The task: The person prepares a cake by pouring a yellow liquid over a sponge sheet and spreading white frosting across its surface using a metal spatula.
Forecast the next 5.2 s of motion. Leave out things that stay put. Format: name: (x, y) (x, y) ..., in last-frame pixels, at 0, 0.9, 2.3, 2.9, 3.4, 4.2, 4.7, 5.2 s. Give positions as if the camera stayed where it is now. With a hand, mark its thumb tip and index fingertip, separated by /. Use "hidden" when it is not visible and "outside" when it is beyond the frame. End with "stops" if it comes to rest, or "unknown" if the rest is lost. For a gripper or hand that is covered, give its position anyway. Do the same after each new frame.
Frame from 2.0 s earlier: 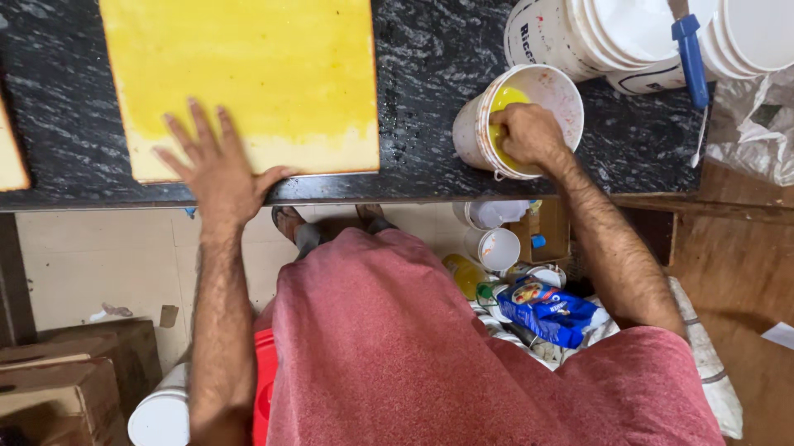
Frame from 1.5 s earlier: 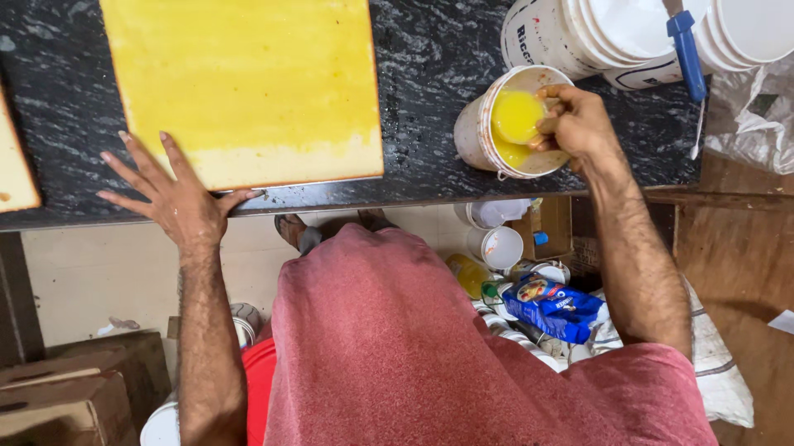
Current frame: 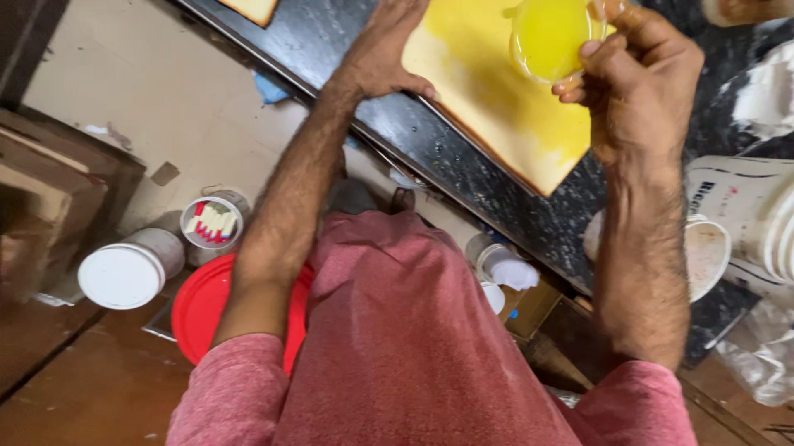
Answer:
small clear plastic cup: (555, 37) (648, 92) (627, 47) (699, 120) (670, 112) (639, 5) (664, 64) (718, 92)
left hand: (431, 97)/outside (498, 188)/(509, 75) unknown
right hand: (591, 42)/(593, 9) (677, 102)/(685, 74) (670, 39)/(668, 29) (736, 137)/(745, 106) (700, 122)/(710, 94) outside (703, 75)/(719, 44) (756, 106)/(770, 79)

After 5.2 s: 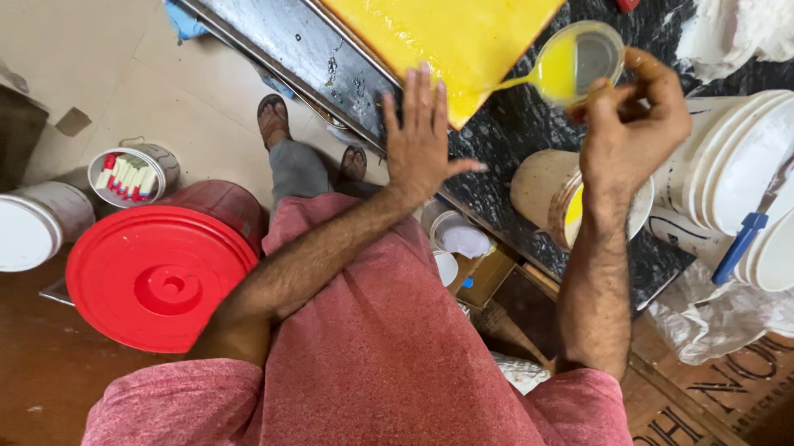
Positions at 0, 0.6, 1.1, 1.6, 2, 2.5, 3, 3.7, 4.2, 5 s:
small clear plastic cup: (577, 64) (535, 54) outside outside outside (532, 57) (586, 192) (524, 245) (537, 237) (370, 89)
left hand: (487, 172)/(441, 81) (437, 125)/(387, 29) (335, 29)/outside outside outside outside (340, 13)/outside (361, 143)/(353, 33) (272, 116)/outside (296, 110)/outside
right hand: (609, 82)/(622, 53) (567, 69)/(574, 44) outside outside outside outside (590, 217)/(601, 221) (522, 251)/(524, 230) (543, 259)/(560, 237) (394, 110)/(405, 75)

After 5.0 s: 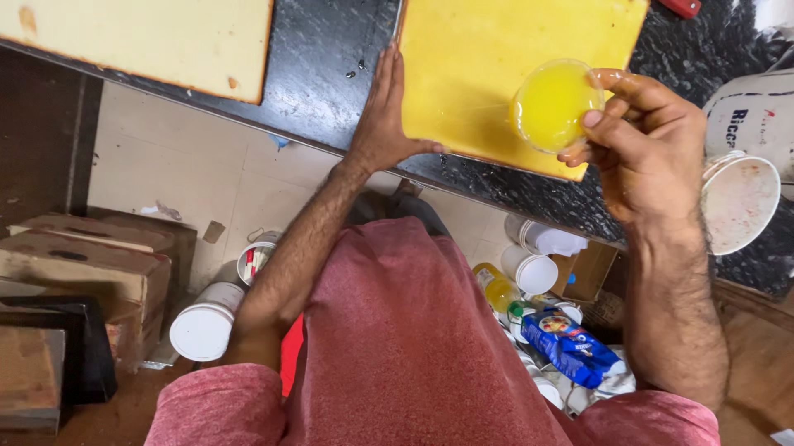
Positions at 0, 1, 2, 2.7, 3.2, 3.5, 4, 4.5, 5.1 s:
small clear plastic cup: (557, 105) outside outside (731, 27) (710, 127) (758, 51) (762, 90) (630, 199) (485, 90)
left hand: (445, 151)/(395, 52) (471, 43)/outside (521, 63)/outside (533, 124)/(512, 9) (534, 217)/(539, 114) (562, 139)/(554, 24) (547, 223)/(580, 123) (428, 196)/(398, 104) (429, 175)/(385, 78)
right hand: (590, 117)/(595, 80) outside outside (778, 37)/(775, 28) (756, 136)/(764, 111) (793, 71)/outside outside (654, 219)/(668, 208) (514, 103)/(531, 88)

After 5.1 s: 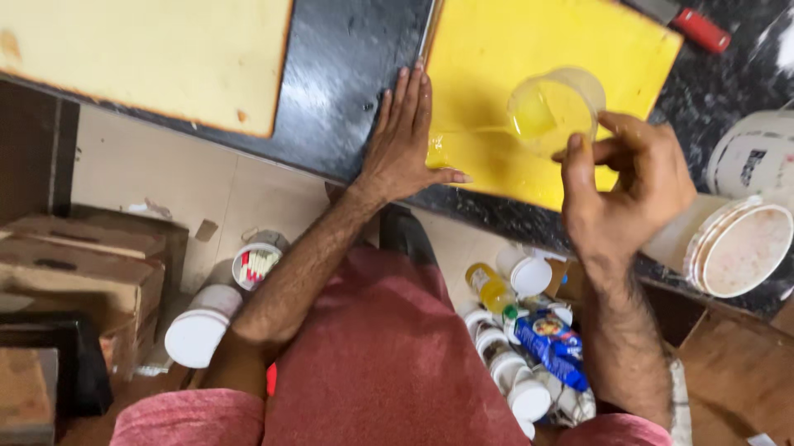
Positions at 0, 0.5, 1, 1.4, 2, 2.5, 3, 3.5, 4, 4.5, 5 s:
small clear plastic cup: (555, 111) outside outside outside (693, 235) (707, 234) (720, 227) outside (686, 227) (719, 227) (771, 219)
left hand: (464, 181)/(424, 77) (510, 50)/outside (515, 206)/(529, 101) (590, 88)/outside (503, 183)/(492, 83) (518, 142)/(480, 45) (525, 205)/(513, 121) (470, 164)/(445, 63) (454, 141)/(434, 59) (481, 142)/(464, 73) (496, 148)/(455, 55)
right hand: (588, 127)/(611, 114) outside outside outside (693, 240)/(689, 220) (708, 234)/(709, 212) (742, 247)/(759, 232) outside (685, 232)/(683, 214) (736, 253)/(749, 227) outside

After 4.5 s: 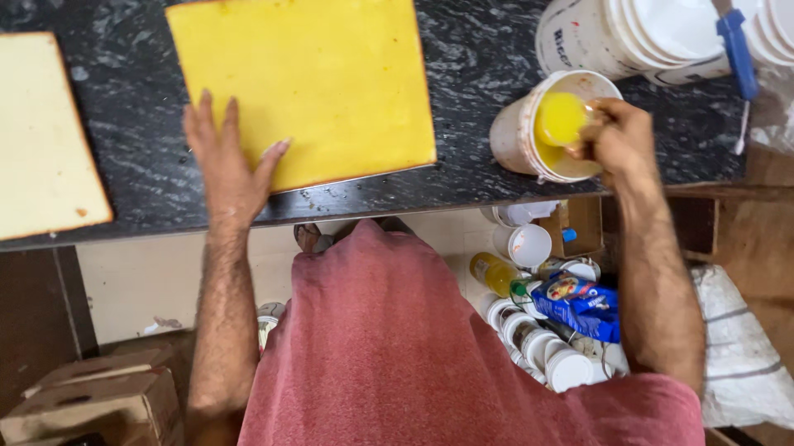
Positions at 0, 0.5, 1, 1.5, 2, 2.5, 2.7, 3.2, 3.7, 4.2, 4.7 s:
small clear plastic cup: (562, 119) (519, 91) (339, 47) outside (306, 48) outside outside outside (483, 77) (304, 108) (169, 13)
left hand: (285, 149)/(232, 105) (315, 148)/(239, 95) (318, 144)/(232, 88) (318, 88)/(230, 23) (289, 152)/(202, 96) (254, 77)/(171, 12) (258, 62)/(169, 3) (405, 152)/(366, 59) (303, 201)/(234, 136) (295, 191)/(195, 137) (261, 106)/(181, 45)
right hand: (586, 133)/(586, 106) (550, 98)/(549, 73) (369, 32)/(362, 10) outside (321, 29)/(315, 7) outside outside outside (513, 81)/(511, 59) (329, 109)/(325, 82) outside

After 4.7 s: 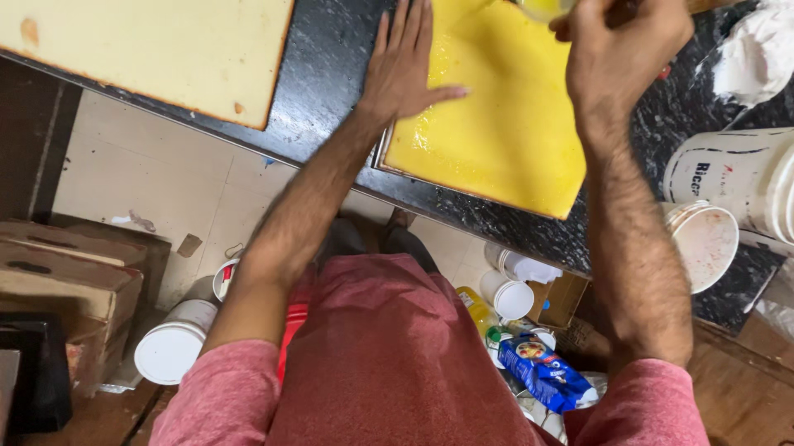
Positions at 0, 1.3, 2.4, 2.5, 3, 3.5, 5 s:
small clear plastic cup: (543, 9) (653, 115) outside outside outside (640, 37) (471, 116)
left hand: (466, 98)/(424, 3) outside outside outside outside outside unknown
right hand: outside (684, 135)/(700, 116) outside outside outside (692, 42)/(696, 51) (484, 135)/(495, 125)

